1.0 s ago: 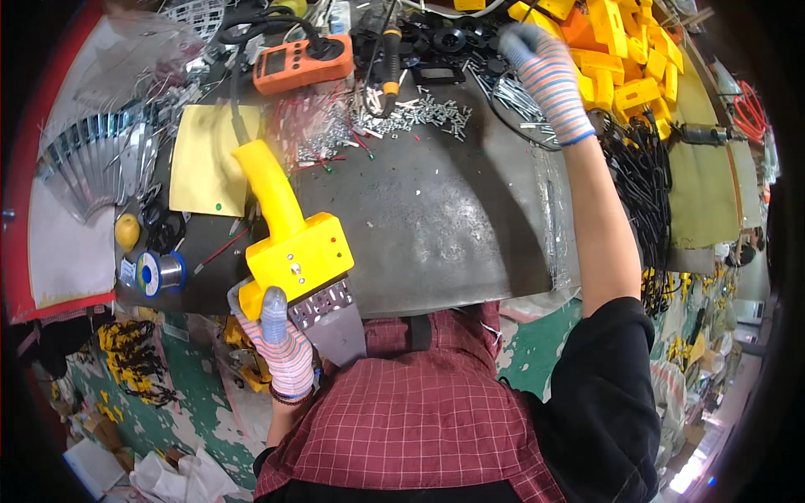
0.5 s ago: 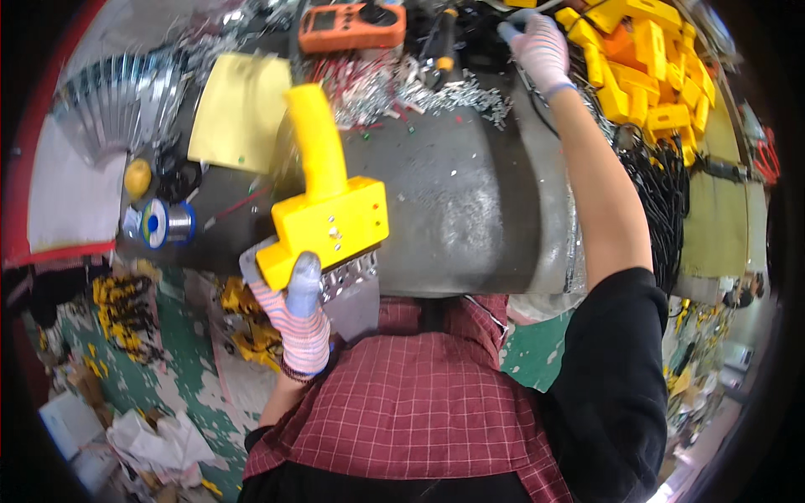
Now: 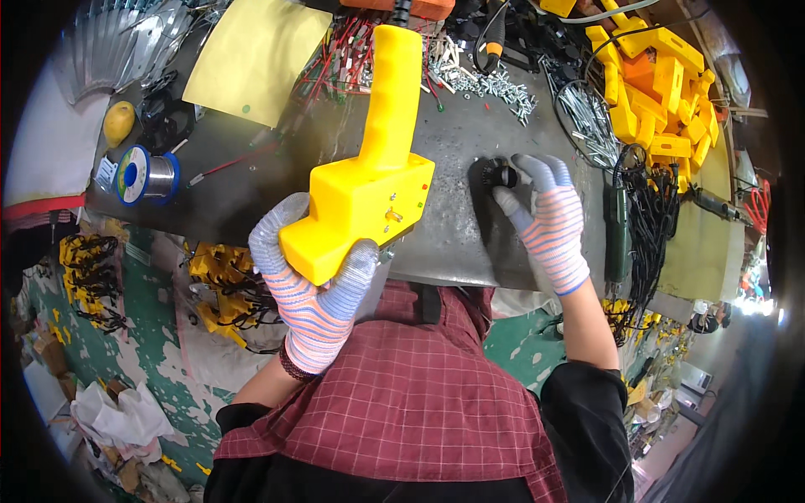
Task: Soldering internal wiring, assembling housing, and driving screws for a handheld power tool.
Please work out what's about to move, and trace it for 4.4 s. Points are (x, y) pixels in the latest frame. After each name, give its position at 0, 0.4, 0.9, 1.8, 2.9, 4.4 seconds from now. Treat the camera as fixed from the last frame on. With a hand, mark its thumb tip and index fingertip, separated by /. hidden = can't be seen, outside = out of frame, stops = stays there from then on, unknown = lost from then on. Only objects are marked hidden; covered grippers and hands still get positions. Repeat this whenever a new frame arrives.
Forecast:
yellow handheld power tool: (375, 189) (394, 198) (422, 207) (420, 204) (331, 166) (350, 86)
black round dial knob: (499, 175) (454, 232) (471, 241) (475, 244) (326, 208) hidden
pale yellow sticker backing sheet: (255, 58) (255, 58) (255, 58) (255, 58) (255, 58) (137, 164)
left hand: (372, 252)/(296, 204) (406, 273)/(334, 213) (426, 272)/(397, 216) (430, 280)/(394, 237) (219, 97)/(177, 69) unknown
right hand: (506, 192)/(519, 164) (455, 264)/(474, 213) (459, 272)/(484, 227) (450, 274)/(483, 231) (329, 281)/(320, 237) (289, 187)/(300, 153)

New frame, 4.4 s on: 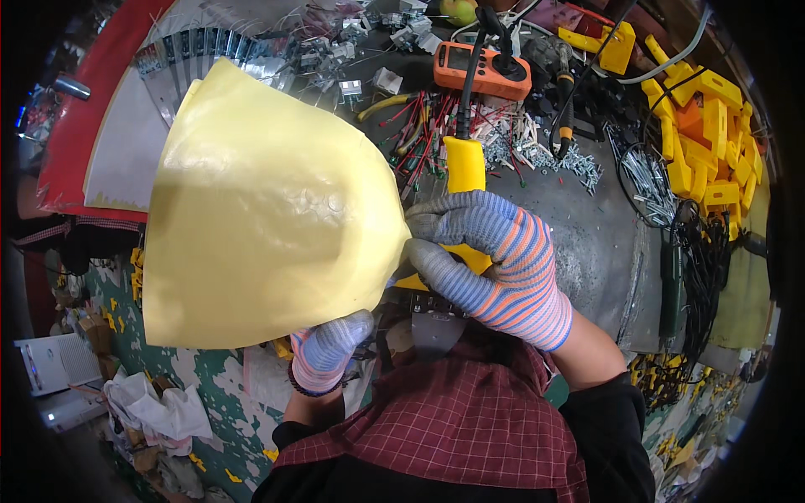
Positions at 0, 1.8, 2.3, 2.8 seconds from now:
yellow handheld power tool: (465, 189) (460, 249) (460, 250) (454, 247)
pale yellow sticker backing sheet: (270, 214) (311, 106) stops
right hand: (418, 259)/(429, 236) (513, 23)/(511, 27) (510, 43)/(512, 42) (497, 41)/(505, 34)

